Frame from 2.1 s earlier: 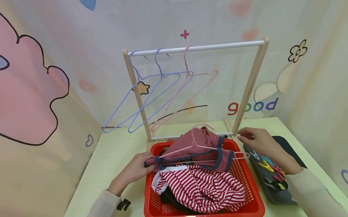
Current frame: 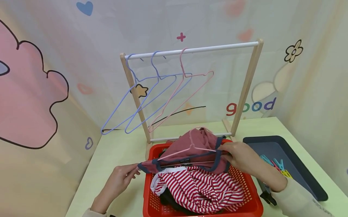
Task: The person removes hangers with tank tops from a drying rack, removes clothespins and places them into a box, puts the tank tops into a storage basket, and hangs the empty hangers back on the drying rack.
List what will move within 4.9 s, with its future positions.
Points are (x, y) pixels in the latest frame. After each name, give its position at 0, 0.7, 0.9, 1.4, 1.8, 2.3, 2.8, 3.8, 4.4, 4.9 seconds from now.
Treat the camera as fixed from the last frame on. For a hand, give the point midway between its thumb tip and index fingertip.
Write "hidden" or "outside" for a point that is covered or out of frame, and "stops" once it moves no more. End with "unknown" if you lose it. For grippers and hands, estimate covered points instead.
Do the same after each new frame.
pink plastic hanger: (192, 154) (182, 152) (181, 152) (180, 152) (178, 151) (174, 148) (179, 151) (192, 154) stops
left hand: (145, 164) (138, 166) (137, 167) (136, 166) (135, 166) (136, 167) (139, 166) (146, 164) (147, 164) (154, 156)
right hand: (218, 151) (229, 147) (232, 146) (234, 153) (234, 154) (228, 162) (240, 154) (237, 153) stops

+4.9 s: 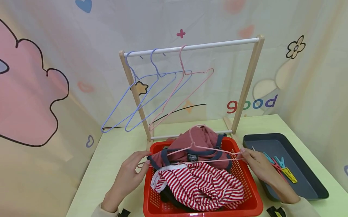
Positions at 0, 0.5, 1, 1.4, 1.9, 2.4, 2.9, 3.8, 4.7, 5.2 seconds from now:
pink plastic hanger: (192, 152) (194, 152) (196, 146) (196, 146) (197, 145) (198, 142) (197, 145) (194, 151) (184, 126) (188, 103)
left hand: (154, 154) (160, 151) (143, 145) (136, 146) (143, 153) (150, 156) (151, 150) (159, 159) (154, 156) (162, 141)
right hand: (236, 149) (236, 149) (237, 149) (238, 150) (239, 150) (240, 150) (239, 152) (237, 149) (236, 160) (236, 160)

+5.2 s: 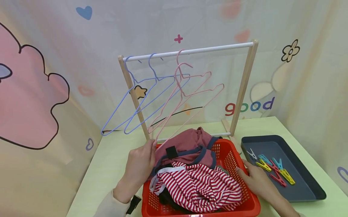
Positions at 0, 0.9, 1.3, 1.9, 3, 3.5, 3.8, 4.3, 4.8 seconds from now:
pink plastic hanger: (186, 106) (208, 85) (209, 87) (210, 88) (208, 86) stops
dusty pink tank top with dark trim: (186, 148) (186, 148) (186, 148) (186, 148) (186, 148) (186, 148) (181, 144) (178, 144) (178, 144)
left hand: (160, 143) (186, 116) (192, 115) (198, 119) (145, 156) (151, 160) stops
right hand: (234, 161) (234, 161) (234, 161) (235, 161) (235, 161) (236, 160) (235, 161) (236, 155) (208, 139)

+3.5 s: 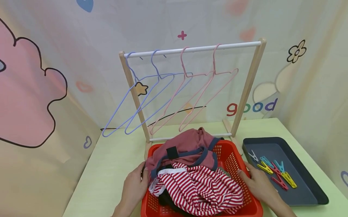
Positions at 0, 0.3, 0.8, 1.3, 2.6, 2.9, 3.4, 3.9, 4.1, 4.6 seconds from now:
dusty pink tank top with dark trim: (185, 148) (186, 148) (186, 148) (186, 148) (187, 149) (185, 149) (189, 156) (192, 166) (194, 167) (195, 167)
right hand: (237, 162) (237, 162) (238, 157) (210, 140) (193, 137) (195, 136) (202, 149) (203, 183) (203, 188) (197, 147)

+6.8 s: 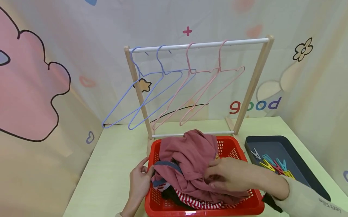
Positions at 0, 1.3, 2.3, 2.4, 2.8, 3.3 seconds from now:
dusty pink tank top with dark trim: (193, 165) (198, 169) (203, 173) stops
right hand: (207, 176) (201, 142) (213, 169) (214, 167) (226, 161) (238, 157)

